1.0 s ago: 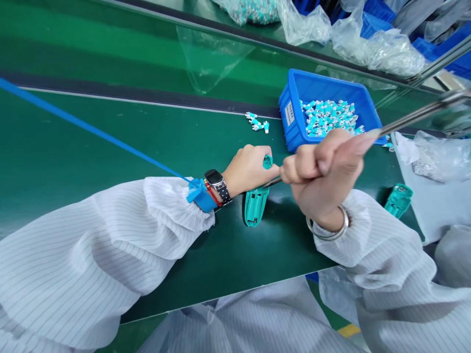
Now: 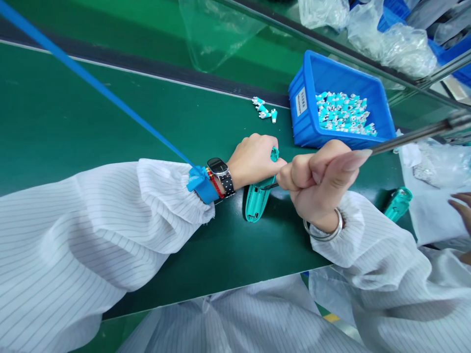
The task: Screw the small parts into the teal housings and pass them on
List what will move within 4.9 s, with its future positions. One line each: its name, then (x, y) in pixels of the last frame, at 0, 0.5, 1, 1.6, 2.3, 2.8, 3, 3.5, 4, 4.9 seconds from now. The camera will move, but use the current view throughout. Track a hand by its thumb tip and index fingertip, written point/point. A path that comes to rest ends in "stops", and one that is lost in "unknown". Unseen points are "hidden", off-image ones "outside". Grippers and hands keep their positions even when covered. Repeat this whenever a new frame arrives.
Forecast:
metal rod tool: (353, 156) (340, 166) (318, 171) (319, 175) (335, 177) (371, 177) (366, 181) (330, 179) (334, 184) (340, 184)
teal plastic housing: (261, 188) (262, 186) (263, 186) (264, 187) (262, 182) (261, 179) stops
left hand: (279, 162)/(273, 160) (280, 160)/(274, 162) (280, 160)/(273, 162) (281, 161)/(275, 162) (277, 153)/(270, 157) stops
right hand: (360, 143)/(317, 180) (348, 161)/(320, 204) (316, 170)/(303, 206) (320, 171)/(304, 206) (364, 159)/(317, 198) (376, 166)/(363, 148) (441, 139)/(363, 164) (397, 136)/(335, 199) (426, 135)/(342, 206) (431, 121)/(347, 208)

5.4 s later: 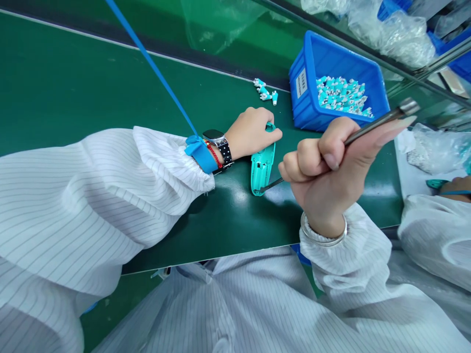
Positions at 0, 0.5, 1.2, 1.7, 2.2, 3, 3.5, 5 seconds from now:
metal rod tool: (339, 145) (331, 142) (275, 95) (299, 116) (378, 178) (328, 194) (320, 181) hidden
teal plastic housing: (263, 160) (263, 160) (253, 146) (256, 167) (339, 205) (309, 209) (280, 206) hidden
small teal and white part: hidden hidden hidden (288, 113) (344, 198) (299, 202) (293, 160) hidden
left hand: (278, 131)/(270, 138) (280, 131)/(270, 140) (269, 126)/(260, 132) (295, 145)/(280, 147) (356, 255)/(317, 232) (306, 232)/(284, 232) (314, 197)/(301, 182) (276, 191)/(273, 175)

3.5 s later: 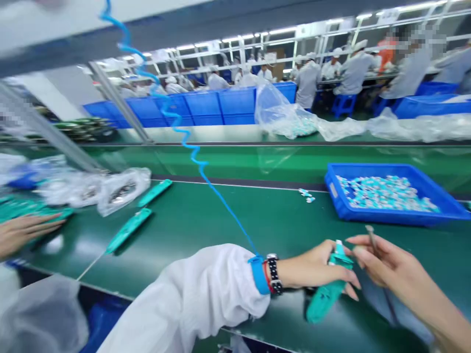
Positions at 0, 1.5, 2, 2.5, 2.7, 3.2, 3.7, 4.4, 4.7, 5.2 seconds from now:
metal rod tool: (381, 273) hidden hidden (365, 251) (364, 241) (354, 227) (348, 224) (359, 222) (354, 223) (348, 224)
teal plastic housing: (329, 286) hidden hidden (439, 273) (439, 273) (439, 273) hidden hidden hidden hidden
teal plastic housing: hidden (176, 217) (172, 219) (219, 227) (277, 242) (313, 252) (318, 256) stops
left hand: (367, 287)/(357, 270) (345, 282)/(339, 260) (208, 208)/(209, 199) (232, 214)/(230, 196) (288, 225)/(281, 216) (320, 222)/(313, 225) (324, 225)/(316, 228) stops

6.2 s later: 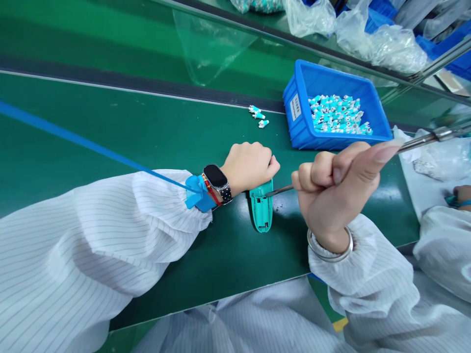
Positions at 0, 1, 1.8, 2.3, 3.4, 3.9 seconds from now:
metal rod tool: (355, 164) (326, 182) (330, 186) (332, 206) (266, 130) (381, 161)
teal plastic housing: (262, 197) (262, 197) (263, 196) (265, 194) (239, 182) (273, 200)
left hand: (273, 159)/(261, 166) (272, 159)/(261, 165) (272, 159)/(263, 164) (276, 157)/(264, 163) (264, 146)/(248, 164) (330, 259)/(288, 226)
right hand: (388, 129)/(343, 181) (345, 156)/(326, 204) (343, 171)/(325, 214) (323, 214)/(307, 240) (261, 134)/(257, 130) (325, 171)/(316, 163)

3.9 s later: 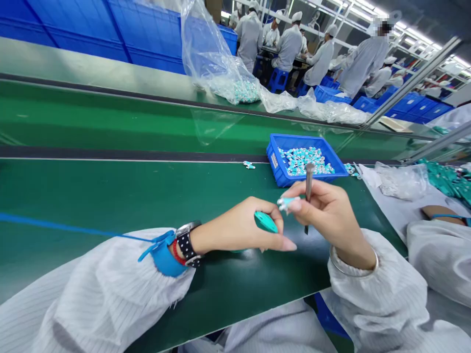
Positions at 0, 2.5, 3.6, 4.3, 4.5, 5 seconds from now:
metal rod tool: (308, 196) (295, 201) (277, 187) (278, 185) (282, 186) (288, 182)
teal plastic housing: (266, 222) hidden (336, 198) stops
teal plastic housing: hidden (5, 268) (260, 225) stops
small teal and white part: (288, 203) hidden (333, 187) stops
left hand: (299, 251)/(278, 238) (83, 218)/(57, 195) (264, 204)/(254, 205) (260, 201)/(256, 203) (265, 200)/(256, 202) (270, 201)/(256, 201)
right hand: (286, 203)/(283, 199) (285, 206)/(282, 203) (288, 168)/(279, 194) (282, 181)/(275, 201) (290, 173)/(283, 194) (293, 167)/(285, 190)

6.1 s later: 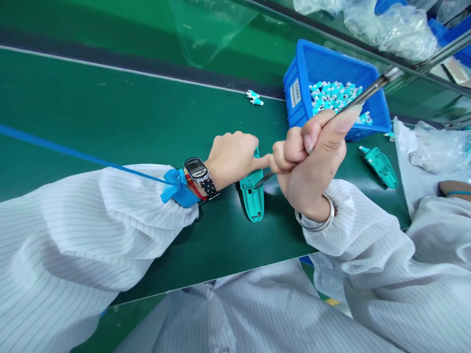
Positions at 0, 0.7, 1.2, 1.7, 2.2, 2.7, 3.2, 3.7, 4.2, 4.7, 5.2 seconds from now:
metal rod tool: (325, 129) (324, 130) (332, 180) (331, 180) (336, 182) (341, 183) (333, 193) (296, 189) (254, 107) (292, 144) (294, 191)
teal plastic housing: (252, 187) (251, 186) (253, 185) (253, 185) (255, 184) (255, 181) (256, 182) (245, 187) (228, 192) (217, 200) (215, 222)
small teal and white part: hidden hidden hidden hidden hidden hidden hidden hidden hidden (260, 136) (257, 198)
left hand: (271, 157)/(249, 159) (275, 157)/(249, 159) (270, 156)/(249, 157) (270, 155)/(251, 156) (272, 152)/(254, 155) (267, 145)/(253, 153) (267, 146)/(252, 154) (263, 154)/(249, 157) (250, 167)/(238, 165) (257, 191)/(247, 194) (255, 243)/(234, 252)
right hand: (360, 86)/(312, 147) (368, 87)/(312, 145) (369, 158)/(331, 198) (365, 164)/(319, 199) unknown

